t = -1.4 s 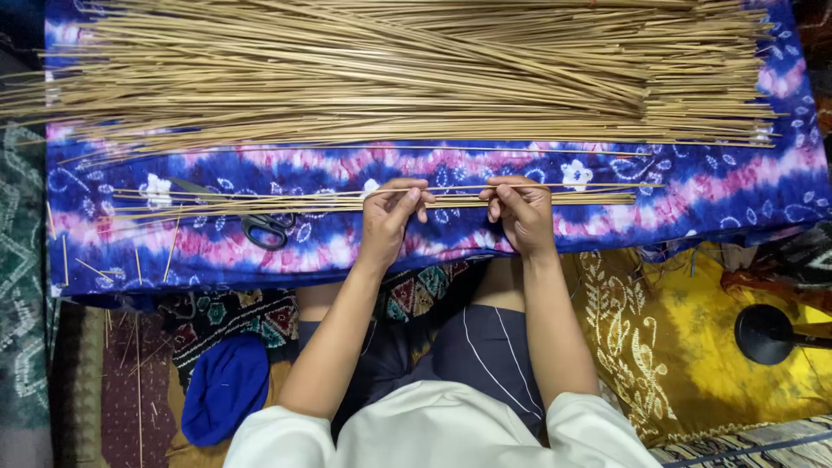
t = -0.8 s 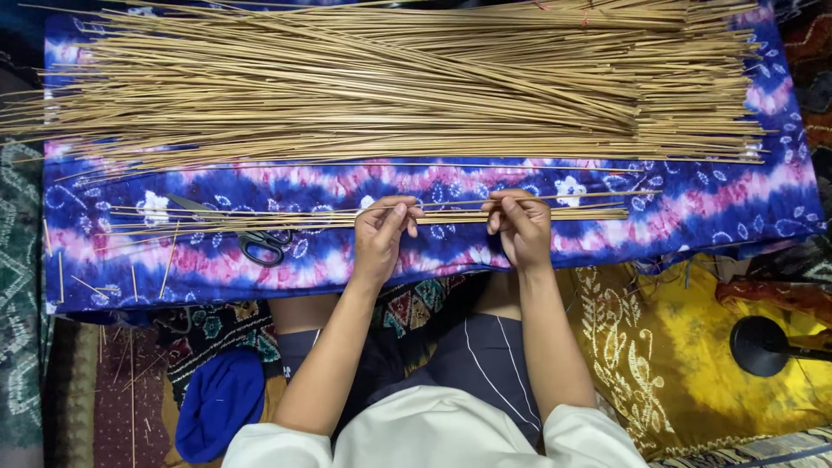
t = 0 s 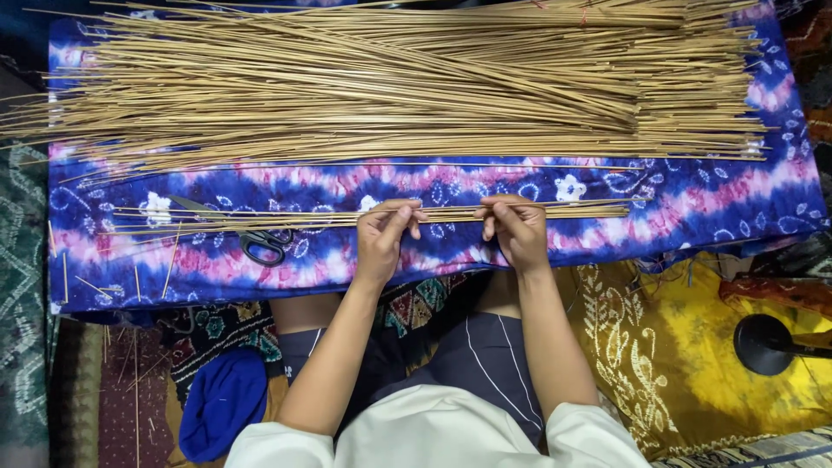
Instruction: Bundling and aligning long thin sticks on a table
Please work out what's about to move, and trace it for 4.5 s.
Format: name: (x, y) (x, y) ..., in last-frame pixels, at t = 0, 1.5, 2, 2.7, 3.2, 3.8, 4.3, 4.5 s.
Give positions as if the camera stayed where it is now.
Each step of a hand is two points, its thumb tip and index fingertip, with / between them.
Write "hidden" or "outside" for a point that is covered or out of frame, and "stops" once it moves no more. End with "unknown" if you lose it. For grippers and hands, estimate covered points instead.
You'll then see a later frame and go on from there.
long thin tan reed stick: (370, 212) (370, 203) (366, 202) (374, 200) (379, 199) (364, 202) (356, 204) (348, 205)
left hand: (408, 207)/(418, 202) (397, 200)/(408, 193) (395, 198)/(404, 192) (392, 196)/(402, 189) (394, 196)/(405, 190) stops
right hand: (500, 203)/(487, 199) (532, 188)/(514, 186) (537, 184)/(517, 182) (531, 183)/(513, 182) (534, 180)/(502, 183) (509, 186)/(502, 184) (510, 185)/(500, 183) (525, 183)/(510, 181)

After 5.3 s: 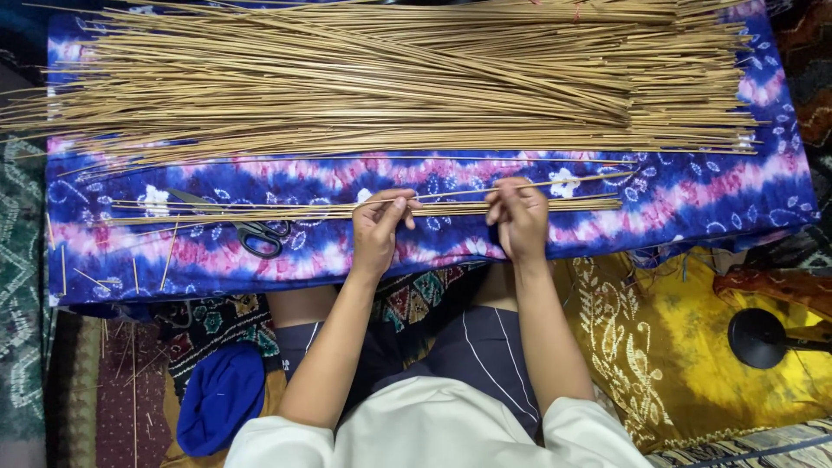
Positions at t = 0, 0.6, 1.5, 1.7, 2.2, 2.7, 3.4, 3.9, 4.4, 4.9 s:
long thin tan reed stick: (348, 204) (346, 205) (339, 200) (350, 203) (346, 205) (352, 206) (364, 202) (369, 202) (363, 203) (379, 202)
right hand: (507, 183)/(499, 182) (491, 192)/(482, 189) (520, 182)/(503, 182) (512, 185)/(496, 184) (502, 188)/(485, 188) (498, 190)/(482, 190) (528, 182)/(510, 177) (515, 183)/(499, 181) (521, 182)/(501, 179) (524, 182)/(504, 181)

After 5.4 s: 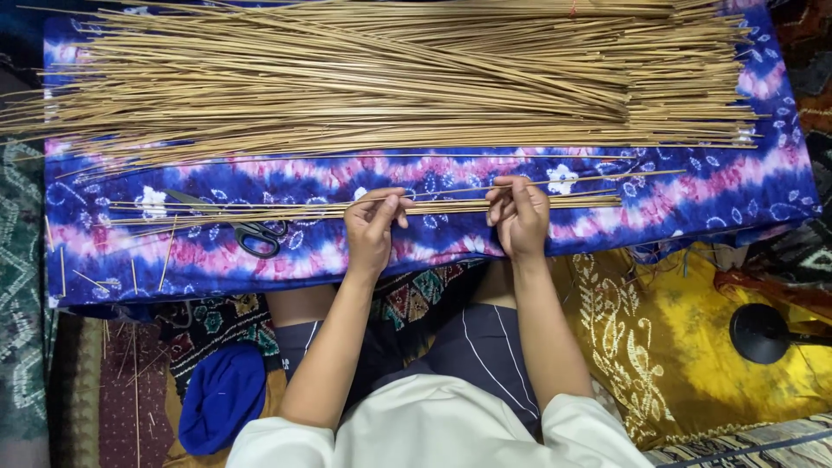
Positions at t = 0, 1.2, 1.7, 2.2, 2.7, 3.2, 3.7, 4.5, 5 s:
long thin tan reed stick: (390, 198) (377, 197) (348, 213) (339, 240) stops
left hand: (394, 198)/(402, 189) (394, 196)/(402, 188) (455, 197)/(464, 190) (474, 204)/(472, 200) (472, 204)/(464, 207) (473, 204)/(458, 208) (473, 203)/(457, 204) (475, 207)/(461, 207) (473, 207)/(453, 210)
right hand: (521, 181)/(499, 180) (540, 177)/(512, 176) (531, 183)/(510, 182) (521, 187)/(503, 188) stops

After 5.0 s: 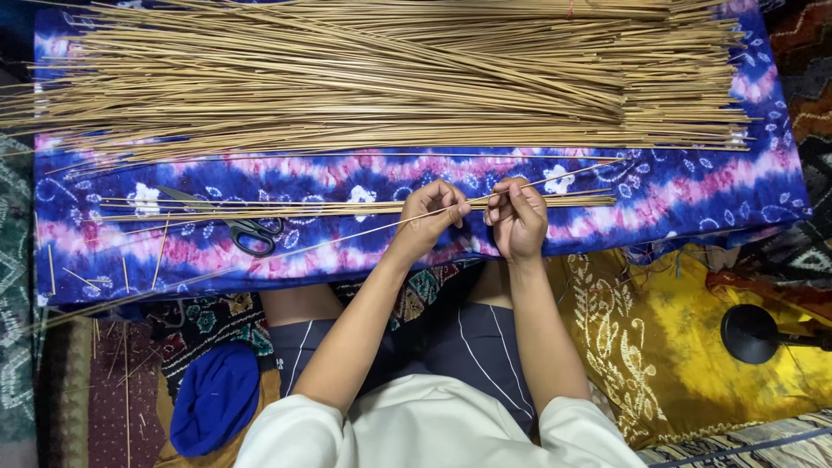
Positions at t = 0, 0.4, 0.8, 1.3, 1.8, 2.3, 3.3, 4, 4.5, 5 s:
long thin tan reed stick: (333, 241) (336, 227) (335, 232) (345, 202) (345, 205) (343, 204) (358, 203) (365, 204) stops
left hand: (470, 206)/(450, 209) (465, 198)/(453, 204) (466, 201)/(451, 206) (396, 190)/(391, 194) (383, 196)/(382, 199) (378, 194)/(377, 196) (378, 198)/(380, 199) (384, 201)/(386, 201) (386, 201)/(388, 204) (392, 206)/(393, 208)
right hand: (518, 185)/(500, 187) (523, 183)/(507, 185) (523, 182)/(506, 185) (545, 180)/(531, 178) (505, 185)/(488, 185) (517, 180)/(501, 179) (515, 180)/(496, 180) (500, 186)/(492, 182) (500, 186)/(492, 182) (506, 182)/(497, 185)

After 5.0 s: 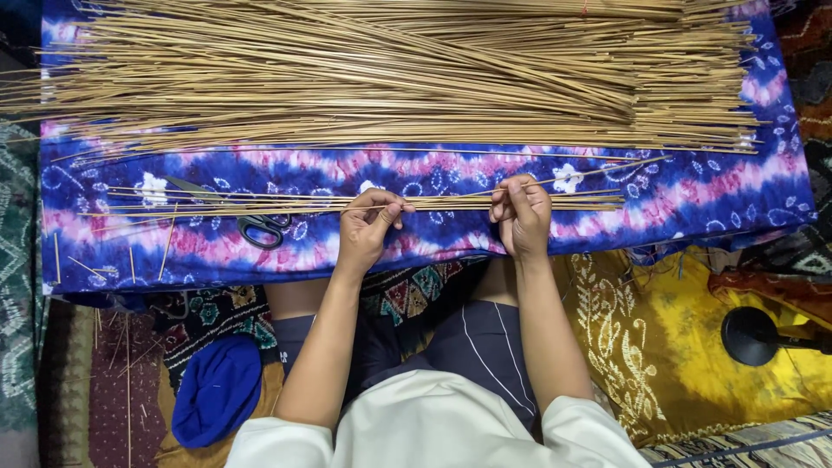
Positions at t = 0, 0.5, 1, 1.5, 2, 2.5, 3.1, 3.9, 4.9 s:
long thin tan reed stick: (374, 207) (381, 206) (384, 204) (380, 204) (377, 204) (375, 203) (372, 203) (360, 195) hidden
left hand: (400, 203)/(401, 205) (399, 202)/(400, 205) (395, 200)/(398, 204) (395, 200)/(398, 204) (395, 200)/(398, 203) (393, 200)/(396, 200) (391, 199)/(398, 200) (367, 186)/(373, 191) (380, 225)/(382, 229)
right hand: (514, 181)/(505, 184) (508, 182)/(504, 190) (505, 187)/(498, 191) (512, 185)/(499, 192) (528, 180)/(502, 193) (512, 188)/(499, 191) (505, 189)/(497, 191) (503, 202)/(483, 198) (526, 195)/(525, 192)

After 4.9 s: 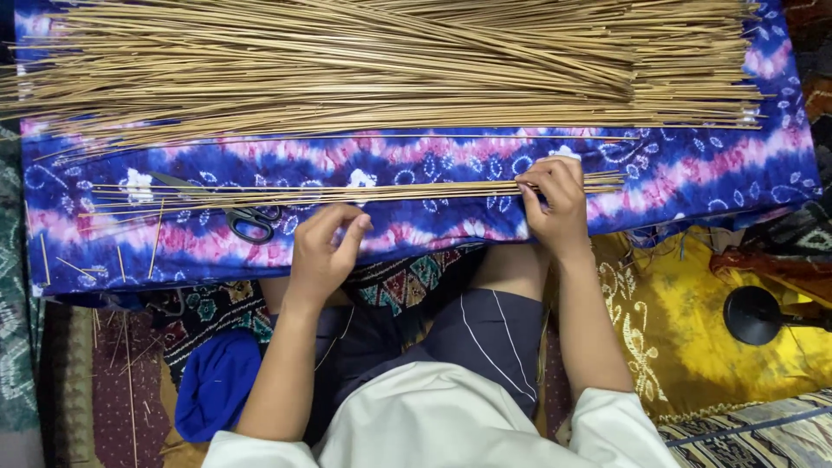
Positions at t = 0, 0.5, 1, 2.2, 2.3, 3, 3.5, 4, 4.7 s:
long thin tan reed stick: (348, 137) (348, 137) (348, 137) (376, 142) (385, 141) (399, 143) (400, 179) (377, 184) (381, 185)
left hand: (368, 219)/(370, 223) (364, 193)/(371, 190) (369, 194)/(374, 189) (387, 148)/(385, 147) (389, 146)/(388, 145) (388, 205)/(379, 214) (363, 181)/(369, 176) (384, 183)/(387, 177) (379, 181)/(387, 179)
right hand: (519, 183)/(517, 180) (521, 183)/(520, 182) (516, 186)/(516, 184) (519, 145)/(516, 142) (531, 142)/(531, 141) (523, 135)/(502, 138) (520, 168)/(500, 169) (501, 172)/(481, 171) (485, 178)/(470, 176)

